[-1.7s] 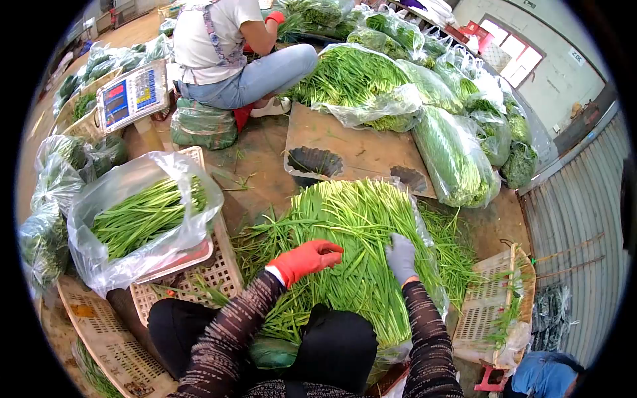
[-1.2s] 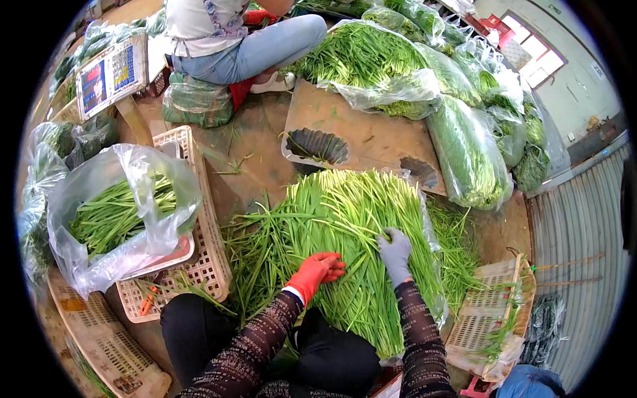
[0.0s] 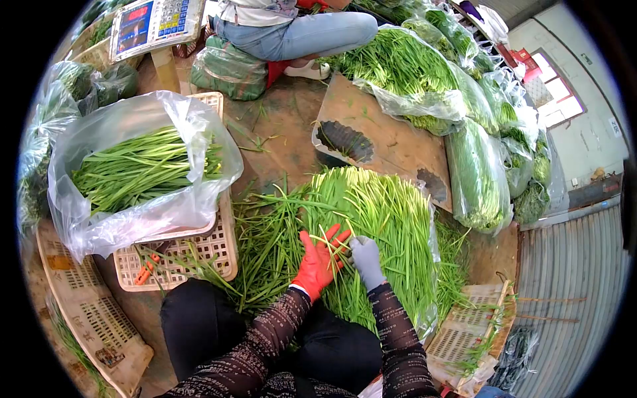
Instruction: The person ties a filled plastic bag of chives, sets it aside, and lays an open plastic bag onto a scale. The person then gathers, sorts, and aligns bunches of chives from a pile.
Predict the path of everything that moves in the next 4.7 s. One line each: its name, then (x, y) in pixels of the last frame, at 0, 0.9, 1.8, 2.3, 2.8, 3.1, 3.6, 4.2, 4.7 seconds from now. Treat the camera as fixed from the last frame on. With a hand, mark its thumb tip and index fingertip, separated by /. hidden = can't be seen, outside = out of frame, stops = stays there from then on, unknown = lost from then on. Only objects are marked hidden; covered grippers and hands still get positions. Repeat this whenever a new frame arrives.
bunch of green chives: (330, 242) (319, 248) (348, 243) (290, 208) (334, 223) (296, 212) (292, 215) (309, 234) (351, 239)
left hand: (308, 231)/(341, 228) (327, 240)/(340, 239) (364, 256)/(355, 251) (305, 223)/(295, 209) (338, 252)/(347, 253) (316, 227)/(323, 220) (308, 221)/(324, 219) (330, 260)/(341, 264) (340, 267)/(348, 275)
right hand: (351, 239)/(348, 242) (354, 245)/(363, 236) (366, 251)/(362, 253) (463, 213)/(465, 204) (346, 237)/(339, 219) (361, 214)/(373, 192) (405, 229)/(406, 221) (374, 267)/(375, 255) (374, 278)/(375, 266)

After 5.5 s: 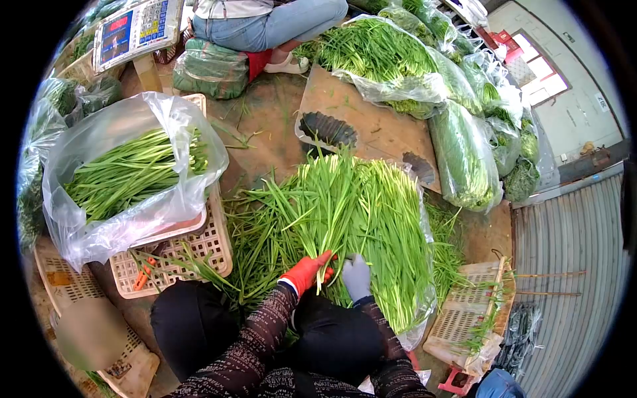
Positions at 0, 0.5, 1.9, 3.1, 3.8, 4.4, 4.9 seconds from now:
left hand: (326, 253)/(334, 262) (332, 275)/(329, 283) (333, 265)/(337, 271) (342, 265)/(338, 260) (324, 260)/(327, 262) (325, 269)/(331, 276) (331, 277)/(337, 278)
right hand: (345, 262)/(348, 255) (310, 224)/(307, 214) (335, 253)/(338, 250) (344, 225)/(345, 227) (274, 268)/(262, 253) (365, 204)/(365, 201) (390, 176)/(387, 176)

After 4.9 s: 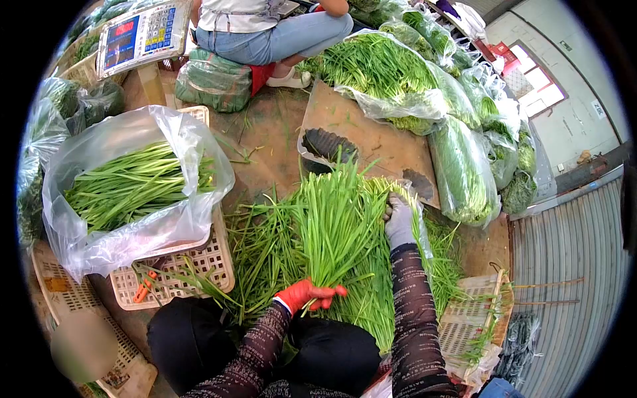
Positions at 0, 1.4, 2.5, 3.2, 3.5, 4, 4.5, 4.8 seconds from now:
bunch of green chives: (331, 234) (326, 229) (323, 228) (320, 234) (320, 232) (318, 233) (317, 234) (314, 227)
left hand: (335, 294)/(340, 295) (327, 266)/(344, 274) (324, 266)/(337, 277) (333, 270)/(332, 291) (333, 269)/(331, 291) (334, 270)/(331, 292) (332, 268)/(334, 285) (315, 259)/(320, 269)
right hand: (392, 194)/(389, 194) (360, 242)/(365, 240) (340, 255)/(346, 249) (348, 206)/(356, 211) (361, 206)/(362, 204) (345, 219)/(347, 218) (329, 246)/(329, 244) (276, 260)/(276, 244)

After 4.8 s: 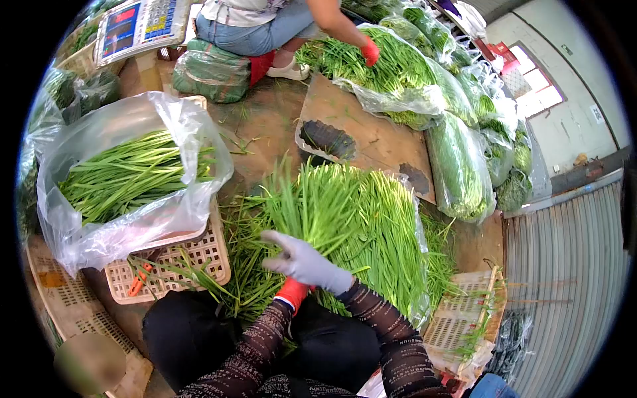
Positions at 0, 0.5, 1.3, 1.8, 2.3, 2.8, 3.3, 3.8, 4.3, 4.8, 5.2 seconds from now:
bunch of green chives: (311, 219) (269, 218) (280, 212) (268, 220) (320, 263) (318, 265) (323, 266) (324, 266) (330, 271) (320, 258) (317, 264)
left hand: (312, 251)/(317, 261) (286, 233)/(298, 237) (301, 230)/(309, 225) (302, 247)/(312, 238) (303, 288)/(327, 301) (310, 318)/(317, 314) (310, 313)/(316, 314) (317, 306)/(330, 313) (331, 320)/(337, 319) (312, 306)/(326, 307) (320, 316)/(324, 319)
right hand: (275, 251)/(274, 236) (384, 204)/(401, 201) (435, 199)/(437, 194) (491, 274)/(499, 273) (349, 320)/(356, 301) (324, 310)/(332, 308) (327, 314)/(326, 305) (308, 334)/(312, 330) (295, 351)/(300, 348) (334, 298)/(341, 289) (330, 297)/(342, 291)

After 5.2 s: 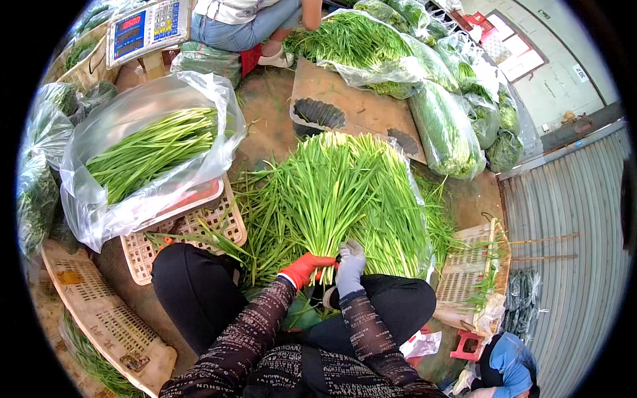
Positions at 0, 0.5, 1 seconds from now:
left hand: (332, 259)/(336, 264) (328, 264)/(336, 252) (339, 265)/(345, 253)
right hand: (338, 245)/(349, 240) (314, 263)/(317, 258) (366, 199)/(365, 194)

